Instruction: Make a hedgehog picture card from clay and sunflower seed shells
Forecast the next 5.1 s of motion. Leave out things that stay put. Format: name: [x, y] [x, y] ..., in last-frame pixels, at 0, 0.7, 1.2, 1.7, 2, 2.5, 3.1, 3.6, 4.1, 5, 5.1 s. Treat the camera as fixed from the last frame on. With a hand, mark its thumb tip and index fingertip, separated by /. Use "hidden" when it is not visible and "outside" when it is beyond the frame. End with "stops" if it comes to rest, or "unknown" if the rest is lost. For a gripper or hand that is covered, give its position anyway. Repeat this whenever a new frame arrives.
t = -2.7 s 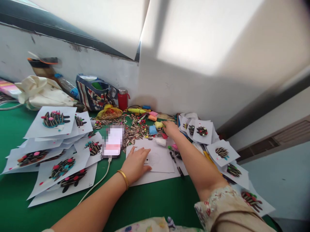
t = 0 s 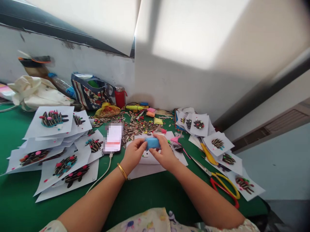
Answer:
blue clay packet: [152, 143] [155, 148] [157, 150] [152, 145] [151, 147] [150, 147] [154, 151] [149, 138] [146, 135] stops
left hand: [148, 143]/[148, 144] [150, 149]/[150, 153] [155, 151]/[151, 156] [155, 152]/[151, 157] [155, 154]/[152, 159] [156, 155]/[152, 159] [151, 146]/[149, 153] [145, 142]/[143, 138] stops
right hand: [151, 149]/[153, 133] [156, 152]/[157, 139] [153, 157]/[157, 143] [158, 154]/[156, 151] [158, 157]/[155, 156] [157, 158]/[154, 156] [153, 156]/[152, 143] [149, 142]/[145, 133] [157, 124]/[157, 118] [148, 119]/[150, 115] [148, 119]/[150, 114]

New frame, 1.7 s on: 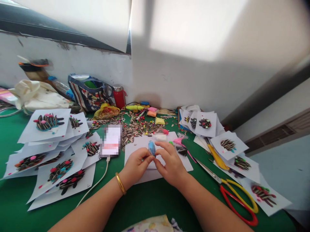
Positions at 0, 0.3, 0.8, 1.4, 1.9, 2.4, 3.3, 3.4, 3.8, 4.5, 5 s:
blue clay packet: [152, 148] [151, 150] [150, 150] [154, 155] [149, 140] [146, 136] stops
orange clay packet: [152, 114] [152, 114] [152, 114] [152, 114] [152, 114] [152, 114] [148, 114] [149, 114] [148, 115] [161, 115] [160, 124]
left hand: [154, 157]/[150, 162] [155, 159]/[151, 164] [155, 159]/[152, 164] [149, 150]/[147, 158] [143, 146]/[141, 141] [141, 145]/[141, 141] [142, 145]/[143, 143] stops
right hand: [157, 160]/[154, 156] [157, 162]/[154, 160] [157, 163]/[153, 161] [151, 161]/[150, 146] [148, 144]/[144, 135] [158, 124]/[159, 118] [149, 119]/[151, 114] [149, 119]/[151, 113] [150, 119]/[151, 113] [161, 118]/[160, 115] [154, 116]/[154, 116]

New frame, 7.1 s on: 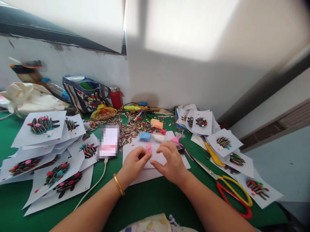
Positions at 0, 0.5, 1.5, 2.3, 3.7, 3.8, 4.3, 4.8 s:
pink clay packet: [149, 150] [150, 151] [147, 150] [156, 157] [153, 159] [153, 158] [153, 154] [155, 154]
left hand: [152, 155]/[148, 159] [154, 160]/[148, 166] [144, 149]/[143, 158] [149, 152]/[148, 160] [148, 151]/[147, 160] [148, 151]/[147, 161] [153, 158]/[151, 149] [152, 153]/[150, 150]
right hand: [151, 162]/[154, 153] [152, 164]/[153, 166] [156, 145]/[156, 139] [152, 163]/[150, 156] [155, 159]/[151, 164] [154, 158]/[152, 163] [156, 155]/[156, 161] [152, 158]/[151, 149]

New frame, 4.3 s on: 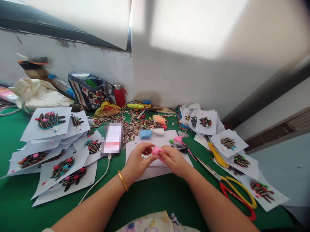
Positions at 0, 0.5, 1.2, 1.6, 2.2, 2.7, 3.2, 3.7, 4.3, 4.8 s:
pink clay packet: [157, 152] [159, 152] [155, 151] [159, 152] [161, 154] [162, 149] [163, 144] [165, 139] stops
lump of pink clay: hidden hidden [150, 149] [148, 148] [146, 146] [145, 146] [151, 151] hidden hidden [134, 143]
left hand: [157, 156]/[154, 147] [156, 151]/[154, 148] [154, 149]/[153, 146] [152, 147]/[152, 142] [152, 149]/[148, 143] [152, 147]/[151, 143] [151, 146]/[154, 141] unknown
right hand: [160, 152]/[159, 159] [155, 156]/[154, 147] [156, 154]/[155, 154] [155, 154]/[154, 149] [155, 155]/[155, 147] [166, 141]/[160, 136] [152, 155]/[152, 136] [134, 188]/[136, 149] [141, 177]/[143, 143] [166, 152]/[160, 145]

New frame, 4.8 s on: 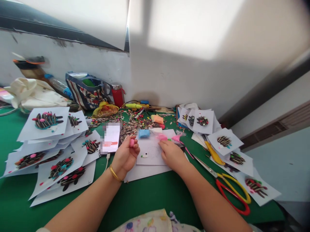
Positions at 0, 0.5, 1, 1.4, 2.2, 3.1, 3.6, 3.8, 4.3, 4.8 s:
lump of pink clay: [133, 142] [141, 143] [152, 153] [154, 152] [153, 150] [153, 160] [153, 166] [153, 163] [146, 157] [147, 159]
left hand: [131, 136]/[134, 136] [142, 141]/[144, 138] [154, 152]/[156, 150] [155, 152]/[156, 148] [153, 150]/[154, 147] [154, 156]/[154, 157] [155, 169]/[156, 160] [153, 164]/[154, 164] [146, 153]/[148, 152] [149, 154]/[150, 149]
right hand: [164, 151]/[159, 144] [161, 151]/[155, 144] [150, 156]/[149, 153] [153, 154]/[151, 155] [150, 153]/[146, 151] [152, 162]/[152, 163] [155, 169]/[152, 169] [152, 166]/[150, 165] [146, 158]/[145, 159] [147, 157]/[146, 160]

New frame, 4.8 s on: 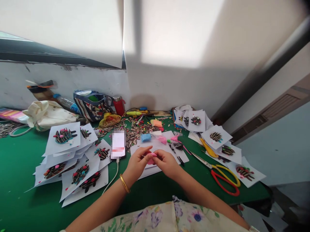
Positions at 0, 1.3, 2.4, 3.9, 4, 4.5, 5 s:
left hand: [152, 154]/[153, 151] [155, 157]/[155, 153] [153, 156]/[154, 154] [154, 154]/[153, 155] [153, 153]/[153, 153] [153, 153]/[153, 156] [155, 155]/[153, 158]

